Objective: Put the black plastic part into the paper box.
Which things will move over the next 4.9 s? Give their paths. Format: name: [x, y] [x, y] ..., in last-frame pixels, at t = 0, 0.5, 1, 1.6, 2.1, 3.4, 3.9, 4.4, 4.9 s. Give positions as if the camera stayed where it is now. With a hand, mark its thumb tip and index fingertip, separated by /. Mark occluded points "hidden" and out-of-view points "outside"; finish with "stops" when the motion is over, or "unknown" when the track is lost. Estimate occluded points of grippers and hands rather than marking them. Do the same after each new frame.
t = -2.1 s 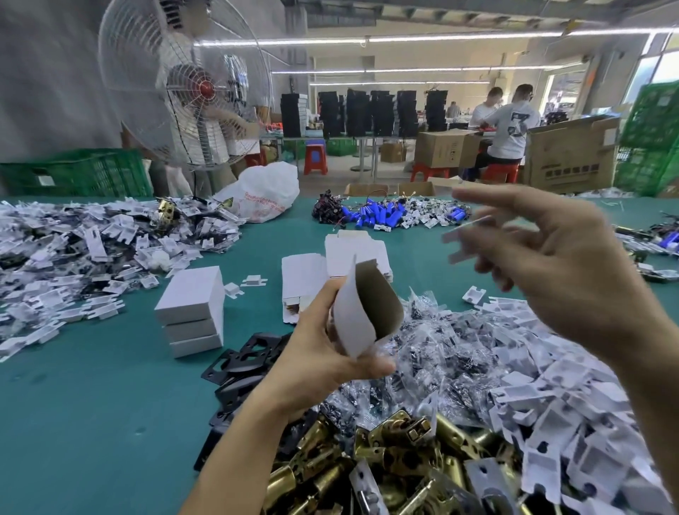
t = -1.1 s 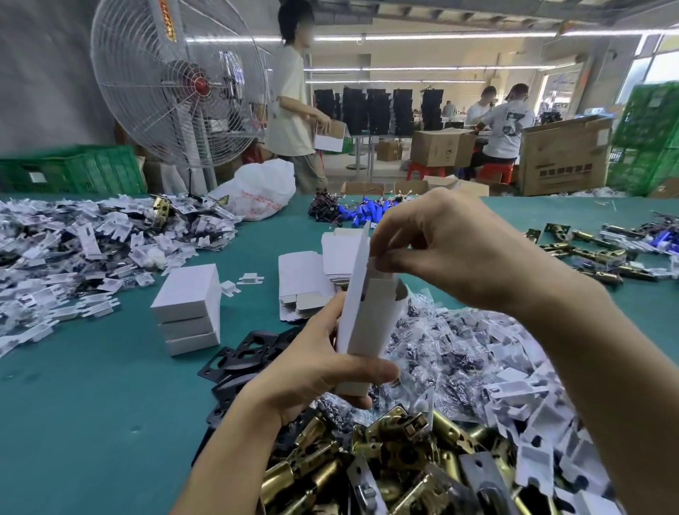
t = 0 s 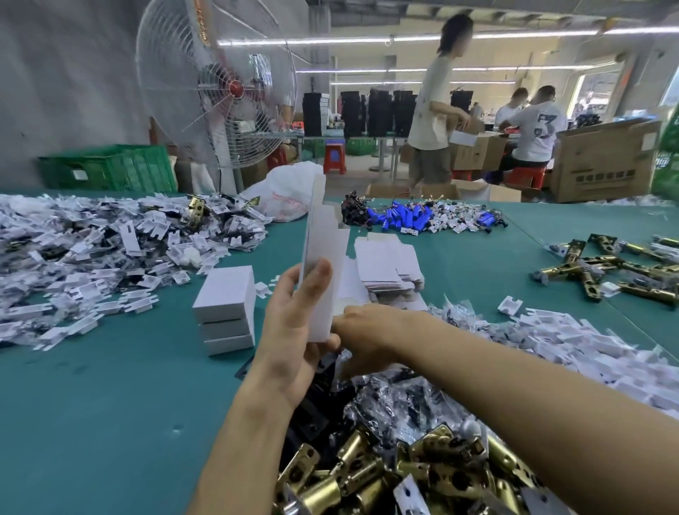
white paper box: [324, 271] [311, 259] [330, 263] [363, 281] [371, 276] [380, 295] [340, 281] [351, 291] [365, 294]
black plastic plate: hidden hidden [406, 222] [383, 207] [389, 231] hidden hidden hidden hidden
small clear bag of screws: hidden hidden hidden hidden hidden hidden hidden [432, 288] [383, 258]
left hand: [336, 265]/[330, 264] [320, 275]/[326, 262] [324, 270]/[348, 273] [327, 273]/[385, 306] [344, 279]/[393, 292] [359, 314]/[394, 326] [327, 307]/[368, 306] [335, 316]/[371, 319] [351, 315]/[390, 320]
right hand: [335, 370]/[328, 347] [315, 366]/[322, 356] [417, 222]/[406, 222] [402, 206]/[381, 201] [399, 213]/[382, 221] [430, 257]/[424, 268] [444, 379]/[440, 349] [442, 276]/[438, 279] [385, 247]/[373, 246]

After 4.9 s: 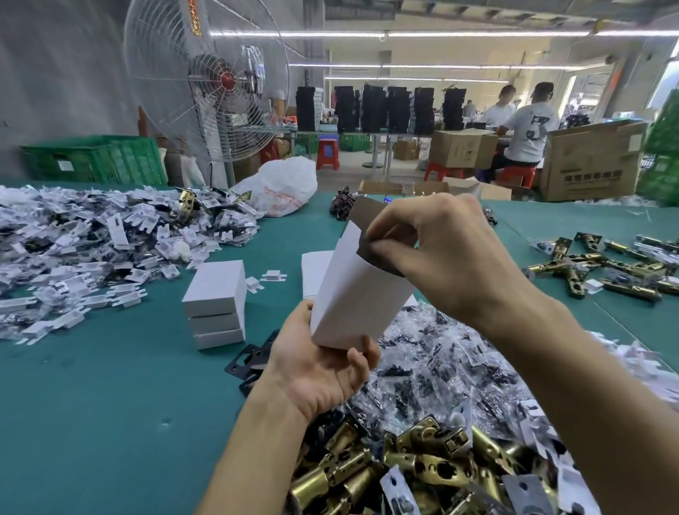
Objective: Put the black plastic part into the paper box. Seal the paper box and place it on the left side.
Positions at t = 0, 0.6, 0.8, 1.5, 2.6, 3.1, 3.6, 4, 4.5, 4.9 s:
white paper box: [355, 289] [364, 279] [382, 282] [402, 370] [399, 377] [400, 376] [400, 377] stops
left hand: [341, 310]/[379, 315] [347, 297]/[400, 310] [353, 300]/[408, 325] [428, 367]/[379, 304] [400, 351]/[404, 327] [401, 349]/[379, 335] [395, 350]/[377, 340] [398, 347]/[389, 309] [404, 345]/[400, 321] [399, 348]/[398, 327]
right hand: [375, 243]/[363, 241] [398, 280]/[406, 220] [415, 280]/[406, 237] [416, 351]/[414, 321] [423, 344]/[411, 333] [423, 339]/[414, 340] [414, 340]/[412, 293] [415, 344]/[407, 338] [409, 336]/[409, 324] [427, 353]/[412, 336]

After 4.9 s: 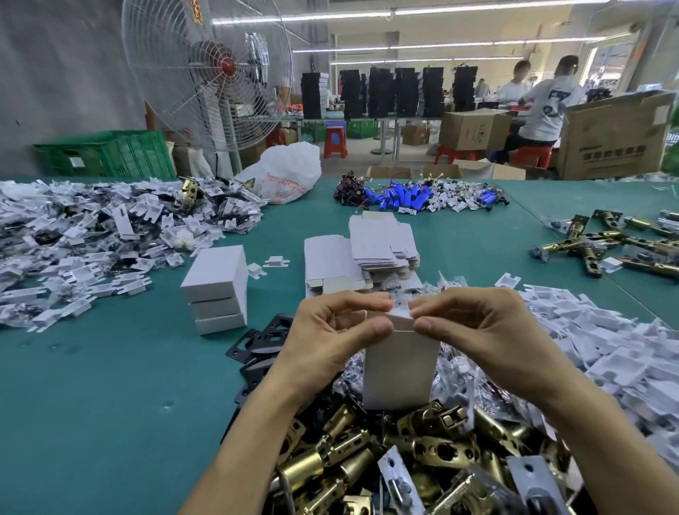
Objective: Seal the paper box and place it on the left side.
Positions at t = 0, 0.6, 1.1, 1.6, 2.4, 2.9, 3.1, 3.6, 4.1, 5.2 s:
white paper box: [400, 361] [399, 363] [402, 361] [387, 273] [392, 322] [389, 308] [388, 301] [392, 304] [414, 310] [203, 252]
left hand: [396, 327]/[395, 305] [399, 338]/[401, 313] [398, 323]/[410, 299] [373, 266]/[349, 248] [363, 269]/[355, 289] [368, 278]/[358, 281] [359, 259]/[353, 279] [360, 273]/[355, 285] [406, 306]/[391, 301] [193, 238]/[173, 245]
right hand: [424, 330]/[409, 314] [416, 337]/[409, 323] [417, 329]/[417, 314] [440, 274]/[434, 238] [413, 297]/[401, 318] [411, 288]/[400, 301] [423, 285]/[405, 285] [428, 285]/[415, 319] [444, 275]/[429, 254] [443, 293]/[422, 280]

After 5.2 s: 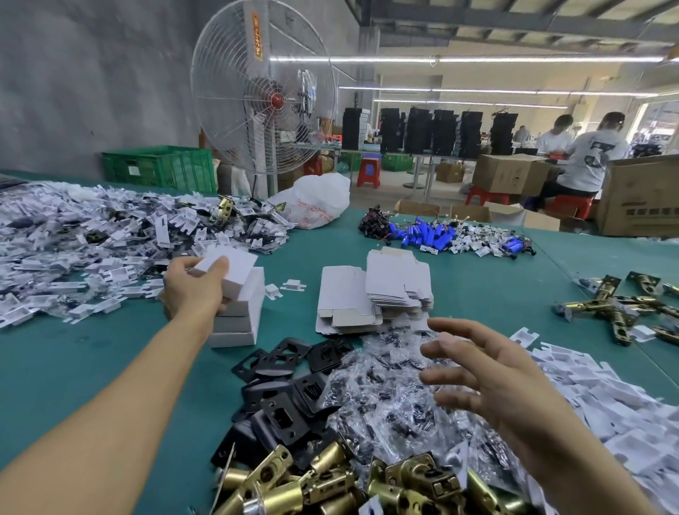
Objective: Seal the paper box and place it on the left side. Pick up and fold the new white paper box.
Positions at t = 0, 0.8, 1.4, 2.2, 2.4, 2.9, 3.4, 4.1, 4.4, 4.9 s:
white paper box blank: [345, 292] [345, 292] [345, 292] [345, 292] [345, 292] [341, 293] [384, 372] hidden hidden hidden
left hand: [219, 256]/[200, 261] [257, 264]/[216, 259] [253, 283]/[220, 265] [313, 289]/[305, 282] [366, 323]/[353, 302] [353, 315]/[351, 308] [407, 347]/[408, 358] [409, 299]/[363, 289] [395, 293]/[332, 275] [371, 274]/[363, 307]
right hand: [443, 343]/[425, 327] [424, 350]/[410, 337] [421, 351]/[408, 340] [417, 353]/[404, 343] [427, 349]/[415, 338] [427, 353]/[415, 345] [424, 339]/[406, 364] [394, 404]/[362, 339] [394, 398]/[353, 324] [410, 357]/[385, 301]

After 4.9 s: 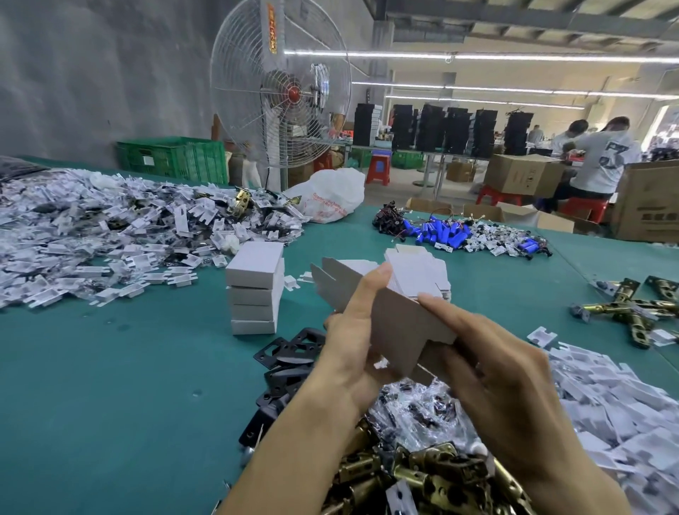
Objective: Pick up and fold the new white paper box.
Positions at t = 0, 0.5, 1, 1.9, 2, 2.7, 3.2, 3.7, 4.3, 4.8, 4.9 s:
white paper box blank: [384, 316] [390, 323] [425, 294] [432, 355] [438, 354] [470, 359] [446, 358] [459, 374] [450, 379] [443, 378] [444, 381]
left hand: [406, 265]/[389, 299] [401, 275]/[392, 297] [458, 332]/[424, 254] [444, 292]/[422, 267] [450, 296]/[426, 268] [465, 297]/[443, 287] [450, 303]/[415, 296] [476, 325]/[431, 307] [499, 391]/[421, 300] [497, 385]/[430, 290] [497, 384]/[433, 289]
right hand: [440, 348]/[420, 291] [439, 355]/[431, 329] [458, 333]/[462, 265] [462, 315]/[463, 252] [467, 307]/[469, 246] [476, 323]/[488, 298] [443, 349]/[454, 340] [486, 322]/[490, 277] [472, 309]/[456, 296] [470, 323]/[468, 313] [465, 322]/[469, 317]

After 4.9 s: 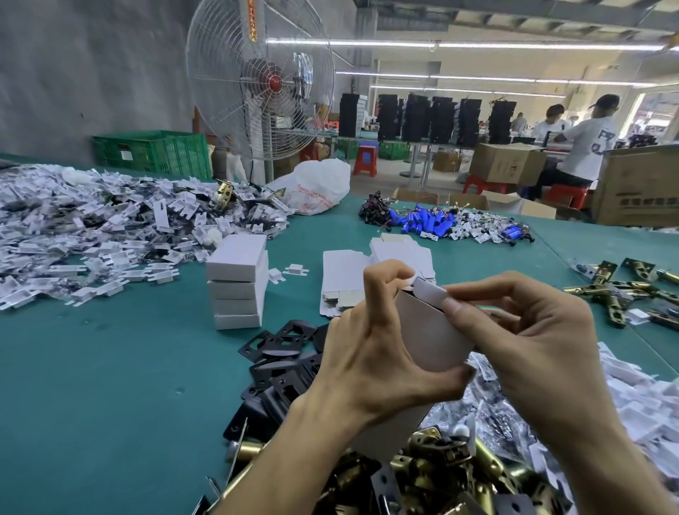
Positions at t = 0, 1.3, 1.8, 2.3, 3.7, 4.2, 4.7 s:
white paper box blank: [416, 363] [414, 356] [406, 341] [414, 321] [438, 341] [442, 344] [446, 346]
left hand: [476, 367]/[412, 274] [483, 370]/[402, 276] [461, 341]/[380, 284] [467, 332]/[410, 268] [467, 384]/[443, 279] [467, 385]/[441, 274] [470, 384]/[447, 280]
right hand: [444, 306]/[447, 301] [465, 298]/[456, 278] [444, 311]/[440, 289] [454, 318]/[452, 295] [466, 289]/[466, 307] [463, 289]/[469, 306] [454, 292]/[462, 306]

